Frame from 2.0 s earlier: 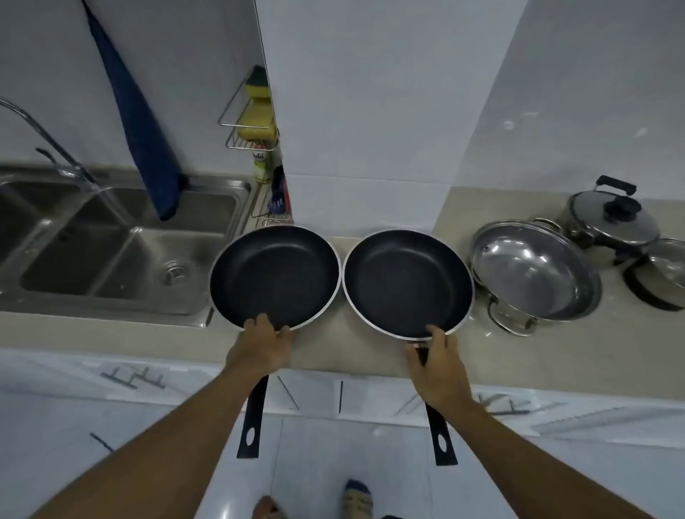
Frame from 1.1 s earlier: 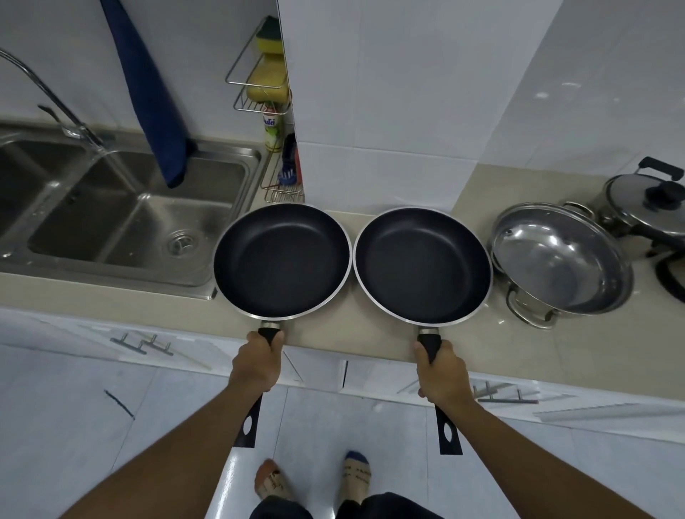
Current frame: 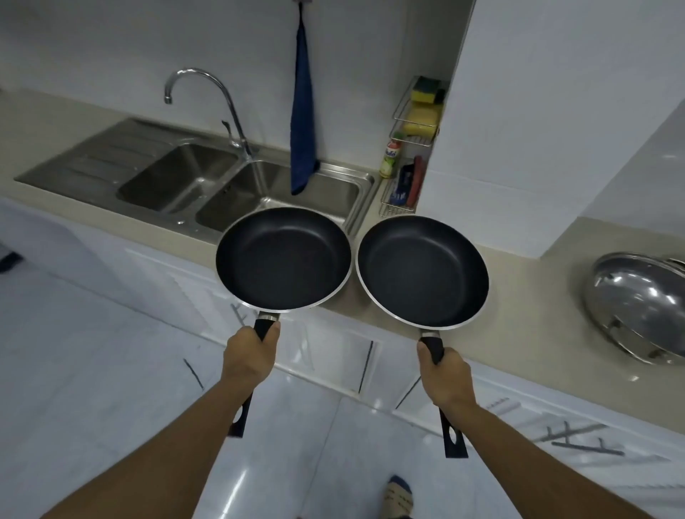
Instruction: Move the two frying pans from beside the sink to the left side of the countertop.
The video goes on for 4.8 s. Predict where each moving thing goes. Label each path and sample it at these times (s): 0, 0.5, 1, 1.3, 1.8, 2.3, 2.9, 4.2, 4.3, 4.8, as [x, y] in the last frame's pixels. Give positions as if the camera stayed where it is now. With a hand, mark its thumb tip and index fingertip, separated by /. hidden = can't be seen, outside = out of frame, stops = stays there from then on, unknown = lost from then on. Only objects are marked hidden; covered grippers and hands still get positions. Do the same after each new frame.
black frying pan: [284, 259] [117, 242] [20, 195] outside outside outside outside outside outside outside
black frying pan: [423, 272] [299, 219] [213, 178] [177, 166] [130, 154] [100, 138] [76, 126] stops
left hand: [275, 321]/[264, 349] [130, 310]/[124, 342] [50, 257]/[52, 286] [24, 238]/[27, 268] outside outside outside outside outside outside
right hand: [422, 345]/[427, 365] [299, 290]/[307, 310] [211, 226]/[224, 242] [182, 204]/[193, 220] [111, 187]/[124, 203] [61, 162]/[76, 179] [30, 138]/[43, 151] [4, 126]/[13, 140] [4, 126]/[11, 139] outside/[2, 136]

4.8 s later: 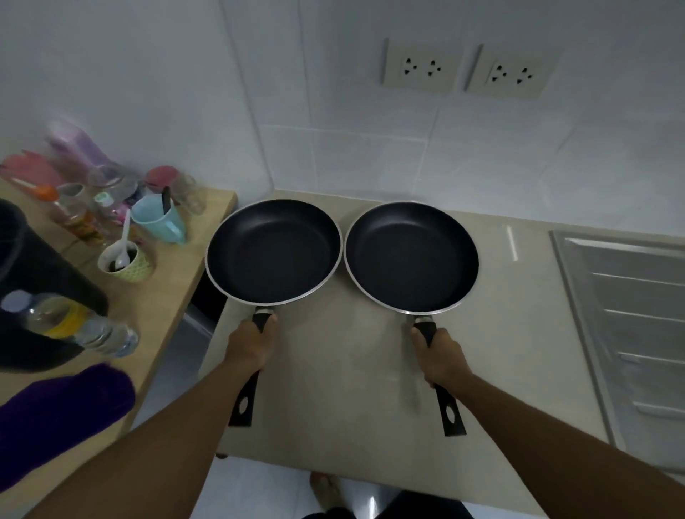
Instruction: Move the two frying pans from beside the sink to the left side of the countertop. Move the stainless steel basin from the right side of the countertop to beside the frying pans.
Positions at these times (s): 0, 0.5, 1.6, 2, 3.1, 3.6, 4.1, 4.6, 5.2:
black frying pan: [274, 251] [260, 224] [249, 224] [248, 222] [280, 239] hidden hidden hidden hidden
black frying pan: [411, 258] [400, 246] [395, 245] [392, 244] [365, 231] [365, 231] hidden hidden hidden
left hand: [273, 316]/[260, 334] [255, 290]/[233, 295] [241, 289]/[219, 296] [242, 285]/[220, 294] [534, 309]/[504, 292] outside outside outside unknown
right hand: [414, 329]/[426, 345] [380, 307]/[394, 323] [364, 304]/[379, 320] [363, 303]/[380, 320] [601, 359]/[605, 356] outside outside outside unknown

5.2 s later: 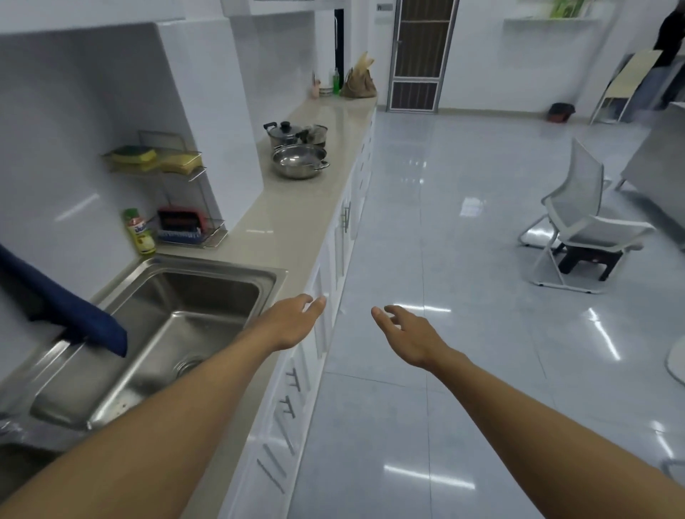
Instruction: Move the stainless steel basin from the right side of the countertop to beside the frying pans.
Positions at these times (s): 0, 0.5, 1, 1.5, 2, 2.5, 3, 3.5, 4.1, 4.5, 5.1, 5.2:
stainless steel basin with two handles: [299, 162] [299, 162] [299, 162] [299, 162] [299, 162] [299, 162] [299, 162] [300, 165] [301, 170] stops
left hand: [323, 293]/[311, 297] [346, 224]/[337, 235] [342, 175]/[335, 189] [348, 149]/[344, 162] [341, 134]/[338, 144] [314, 131]/[308, 138] [293, 148]/[286, 154] [291, 168]/[284, 165] [289, 174]/[279, 170] [297, 174]/[285, 177] [295, 177]/[298, 184] [296, 177]/[296, 184]
right hand: [375, 308]/[385, 307] [387, 231]/[395, 239] [372, 178]/[378, 189] [384, 143]/[385, 159] [371, 131]/[373, 141] [345, 123]/[347, 132] [314, 135]/[314, 141] [309, 149]/[305, 150] [311, 153]/[310, 155] [290, 155]/[280, 151] [289, 158]/[289, 161] [290, 158]/[291, 161]

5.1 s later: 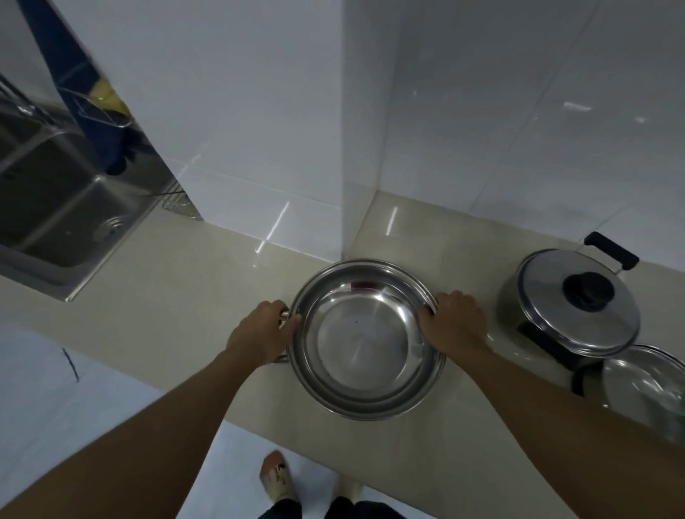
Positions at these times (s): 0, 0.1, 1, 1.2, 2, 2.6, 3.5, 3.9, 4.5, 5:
stainless steel basin with two handles: [365, 339] [365, 342] [178, 376] [67, 401] outside outside outside outside outside outside
left hand: [298, 315]/[286, 324] [299, 318]/[289, 321] [82, 358]/[85, 350] outside outside outside outside outside outside outside
right hand: [428, 307]/[437, 312] [429, 311]/[436, 315] [253, 318]/[250, 283] [152, 327]/[147, 290] outside outside outside outside outside outside

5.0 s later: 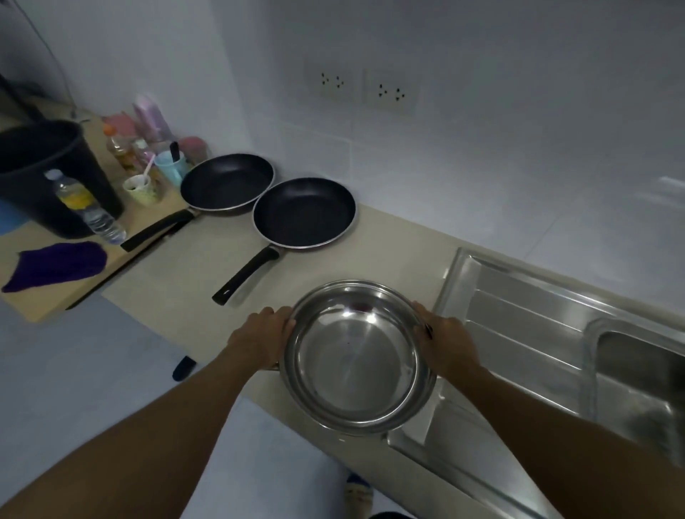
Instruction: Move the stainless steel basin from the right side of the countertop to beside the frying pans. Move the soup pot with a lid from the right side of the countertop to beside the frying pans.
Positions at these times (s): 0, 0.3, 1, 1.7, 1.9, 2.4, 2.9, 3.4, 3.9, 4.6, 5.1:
stainless steel basin with two handles: [358, 357] [364, 349] [376, 353] [392, 304] [397, 290] [402, 273] [403, 265] [412, 255] [412, 255] [412, 255] hidden
left hand: [292, 318]/[288, 321] [304, 299]/[300, 301] [322, 312]/[325, 274] [349, 257]/[351, 231] [356, 245]/[359, 222] [366, 229]/[369, 208] [368, 224]/[372, 202] [370, 223]/[375, 206] [413, 257]/[415, 253] outside unknown
right hand: [417, 323]/[413, 299] [418, 310]/[416, 293] [393, 337]/[433, 320] [425, 286]/[454, 273] [430, 272]/[458, 259] [437, 253]/[463, 242] [437, 246]/[464, 235] [435, 239]/[455, 233] [470, 305]/[493, 310] outside unknown

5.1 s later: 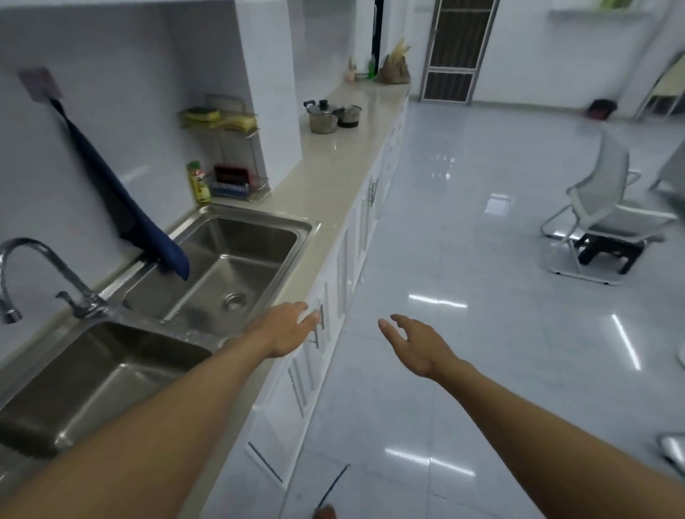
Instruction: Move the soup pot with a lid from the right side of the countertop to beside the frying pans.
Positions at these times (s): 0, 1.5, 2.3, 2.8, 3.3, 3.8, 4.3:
left hand: [316, 311]/[302, 304] [400, 133]/[389, 141] [378, 104]/[371, 114] [365, 98]/[360, 109] [350, 91]/[349, 96] [338, 105]/[339, 109] [328, 115]/[330, 117]
right hand: [382, 321]/[393, 315] [438, 140]/[439, 149] [409, 105]/[409, 114] [396, 99]/[395, 108] [379, 93]/[379, 100] [352, 88]/[350, 97] [329, 101]/[325, 102]

